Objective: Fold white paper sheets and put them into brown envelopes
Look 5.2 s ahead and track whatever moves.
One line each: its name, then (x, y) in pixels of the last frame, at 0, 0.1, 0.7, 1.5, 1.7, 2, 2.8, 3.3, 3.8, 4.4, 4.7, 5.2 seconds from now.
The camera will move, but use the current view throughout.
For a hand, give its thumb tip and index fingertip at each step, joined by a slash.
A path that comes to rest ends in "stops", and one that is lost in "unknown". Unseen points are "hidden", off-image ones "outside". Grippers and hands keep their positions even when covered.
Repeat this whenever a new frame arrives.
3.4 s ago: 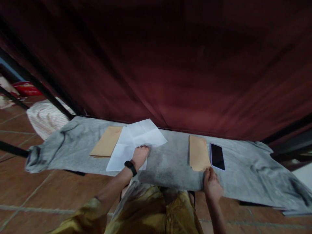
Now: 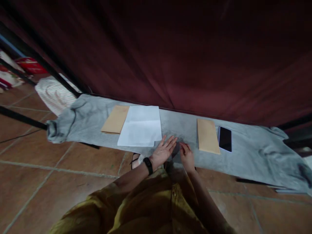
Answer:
white paper sheet: (143, 124) (143, 124) (143, 124) (166, 134) (166, 134) (166, 135) (167, 131) (184, 109) (171, 139) (172, 137) stops
left hand: (170, 150)/(178, 144) (166, 150)/(172, 142) (147, 143)/(146, 135) (150, 139)/(148, 131) (155, 136)/(151, 130) (154, 131)/(150, 127) (161, 124)/(157, 123) (165, 110)/(162, 107) (158, 138)/(164, 137) (156, 139)/(165, 135) (152, 142)/(163, 137) (179, 145)/(181, 138)
right hand: (182, 148)/(178, 143) (172, 143)/(169, 140) (163, 137)/(161, 136) (183, 151)/(182, 152) (187, 152)/(186, 150) (184, 139)/(181, 137) (181, 129)/(183, 132) (204, 112)/(203, 112) (187, 149)/(183, 142) (190, 162)/(183, 150) stops

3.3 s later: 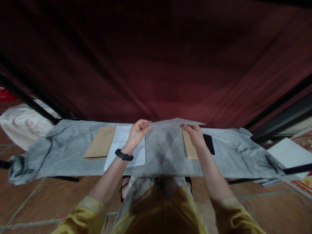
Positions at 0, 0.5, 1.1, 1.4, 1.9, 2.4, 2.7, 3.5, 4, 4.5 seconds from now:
white paper sheet: (168, 124) (162, 153) (162, 151) (163, 152) (163, 151) (164, 151) (163, 150) (163, 151) (162, 155) (163, 155)
left hand: (151, 127)/(148, 124) (148, 154)/(155, 152) (147, 156)/(155, 150) (143, 159)/(153, 152) (170, 158)/(171, 151) (174, 156)/(174, 150) (174, 153)/(174, 146) (160, 145)/(162, 140) (145, 169)/(157, 162) (149, 169)/(157, 164)
right hand: (184, 124)/(184, 124) (177, 160)/(173, 154) (182, 173)/(174, 162) (183, 173)/(175, 161) (181, 172)/(176, 162) (178, 172)/(175, 161) (178, 171)/(175, 161) (180, 171)/(175, 161) (178, 174)/(174, 171) (180, 168)/(172, 164)

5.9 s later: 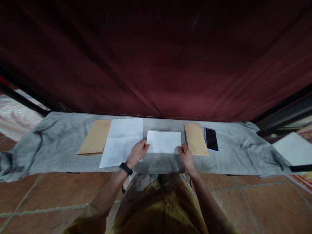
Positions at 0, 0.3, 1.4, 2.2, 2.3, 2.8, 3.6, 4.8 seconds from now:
left hand: (148, 145)/(147, 148) (148, 144)/(147, 148) (149, 142)/(147, 144) (149, 142)/(147, 141) (149, 142)/(146, 141) (150, 141)/(147, 140) (150, 142)/(148, 141) (161, 149)/(162, 141)
right hand: (180, 147)/(180, 150) (179, 147)/(179, 149) (178, 146)/(179, 147) (179, 144)/(180, 146) (179, 144)/(180, 146) (179, 144)/(180, 146) (178, 144)/(179, 146) (166, 146)/(166, 139)

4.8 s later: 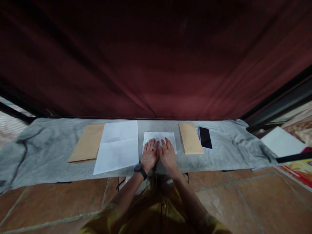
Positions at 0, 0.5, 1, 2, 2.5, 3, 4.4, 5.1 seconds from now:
left hand: (157, 151)/(158, 143) (157, 151)/(158, 143) (159, 152)/(157, 143) (161, 160)/(158, 150) (159, 163)/(153, 151) (159, 162)/(153, 151) (158, 158)/(157, 149) (160, 166)/(159, 155)
right hand: (161, 148)/(162, 141) (160, 148)/(161, 141) (164, 149)/(167, 141) (163, 149)/(167, 140) (168, 148)/(172, 140) (161, 144)/(162, 137) (163, 145)/(164, 137) (164, 146)/(165, 138)

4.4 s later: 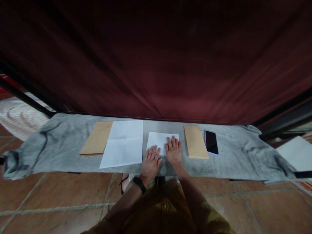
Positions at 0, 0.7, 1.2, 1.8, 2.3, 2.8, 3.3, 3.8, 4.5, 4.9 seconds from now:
left hand: (160, 159)/(160, 149) (162, 167)/(161, 155) (161, 166)/(159, 154) (160, 165)/(159, 154) (160, 165)/(159, 154) (154, 166)/(155, 154) (158, 170)/(161, 161) (161, 173)/(162, 160) stops
right hand: (167, 146)/(168, 138) (168, 147)/(169, 139) (172, 149)/(176, 141) (170, 138)/(170, 133) (175, 139)/(172, 139) (172, 150)/(172, 152) (177, 154)/(177, 150) (156, 149)/(153, 143) (162, 144)/(160, 137) (169, 164)/(166, 155)

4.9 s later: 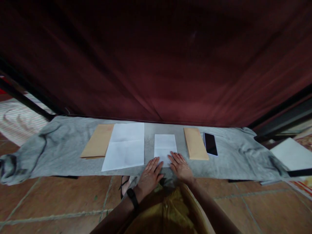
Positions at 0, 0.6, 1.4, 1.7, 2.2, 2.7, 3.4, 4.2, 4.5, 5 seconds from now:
left hand: (162, 175)/(163, 164) (158, 170)/(161, 162) (156, 167)/(162, 161) (157, 165)/(161, 162) (154, 169)/(159, 163) (156, 156)/(154, 161) (155, 151)/(154, 151) (155, 149)/(153, 150) stops
right hand: (171, 166)/(168, 157) (171, 166)/(168, 157) (170, 169)/(169, 158) (174, 165)/(170, 159) (174, 166)/(170, 164) (175, 158)/(173, 157) (175, 151)/(176, 150) (175, 148)/(177, 149) stops

